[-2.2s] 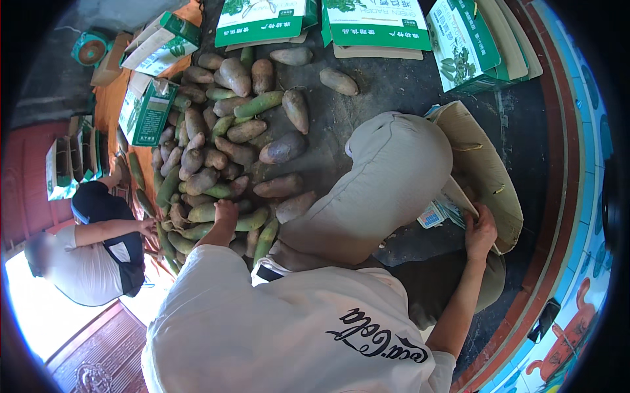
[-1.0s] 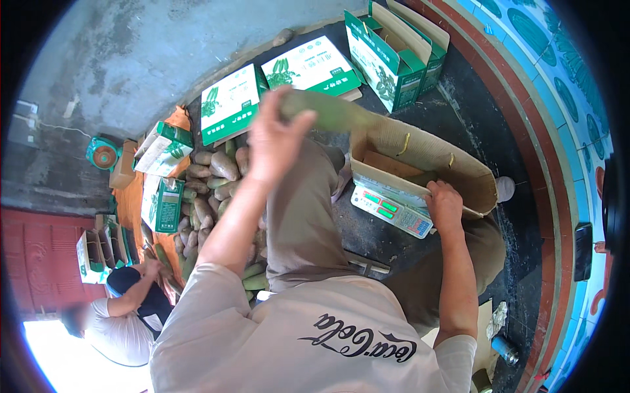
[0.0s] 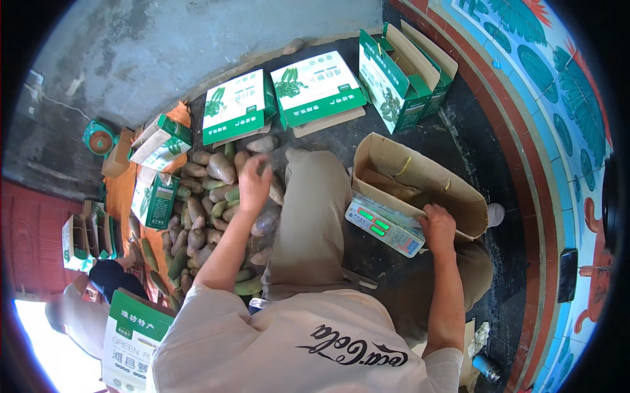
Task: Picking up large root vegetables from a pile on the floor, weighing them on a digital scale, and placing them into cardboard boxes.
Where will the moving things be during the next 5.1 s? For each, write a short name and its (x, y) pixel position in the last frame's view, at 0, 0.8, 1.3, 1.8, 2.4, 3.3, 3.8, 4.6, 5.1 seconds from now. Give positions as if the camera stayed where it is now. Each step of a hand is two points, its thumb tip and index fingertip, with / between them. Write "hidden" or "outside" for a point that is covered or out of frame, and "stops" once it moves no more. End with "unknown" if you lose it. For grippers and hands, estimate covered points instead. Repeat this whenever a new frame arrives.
short green radish: hidden (266, 221) (261, 221) (272, 222) (258, 137) (294, 106) hidden hidden hidden
left hand: (273, 170)/(271, 161) (278, 249)/(279, 243) (275, 238)/(256, 221) (284, 242)/(266, 230) (273, 158)/(251, 142) (306, 112)/(307, 93) unknown
right hand: (424, 220)/(429, 216) (428, 221)/(433, 216) (429, 222)/(433, 213) (429, 223)/(433, 215) (424, 222)/(429, 217) (415, 211)/(414, 209) (416, 214)/(416, 211) (416, 221)/(422, 216) (418, 222)/(423, 216)

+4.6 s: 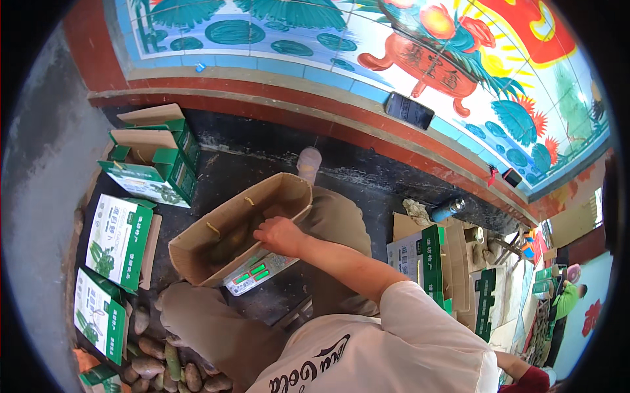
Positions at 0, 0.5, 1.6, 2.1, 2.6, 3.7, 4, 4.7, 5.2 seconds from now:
reddish-brown radish: hidden hidden hidden hidden (118, 335) (254, 220) stops
right hand: (267, 246)/(264, 239) (268, 245)/(266, 238) (272, 245)/(269, 237) (270, 244)/(267, 237) (268, 247)/(265, 240) (272, 243)/(270, 236) (275, 239)/(270, 232) stops

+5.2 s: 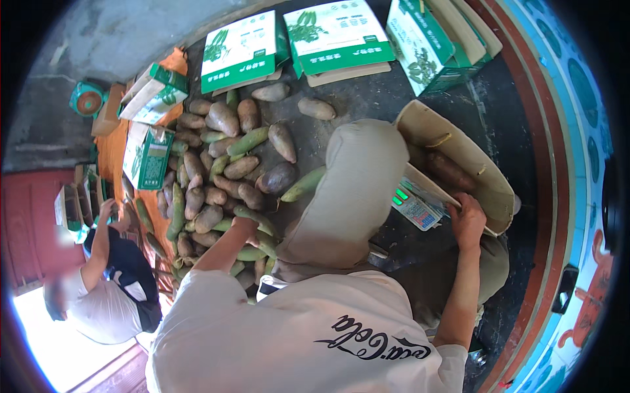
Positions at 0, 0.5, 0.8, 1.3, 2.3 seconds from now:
long green radish: (262, 242) (252, 156) (317, 80) (431, 165) (431, 165)
left hand: (256, 247)/(252, 230) (242, 176)/(222, 166) (285, 105)/(260, 91) (419, 116)/(422, 90) (274, 245)/(275, 231)

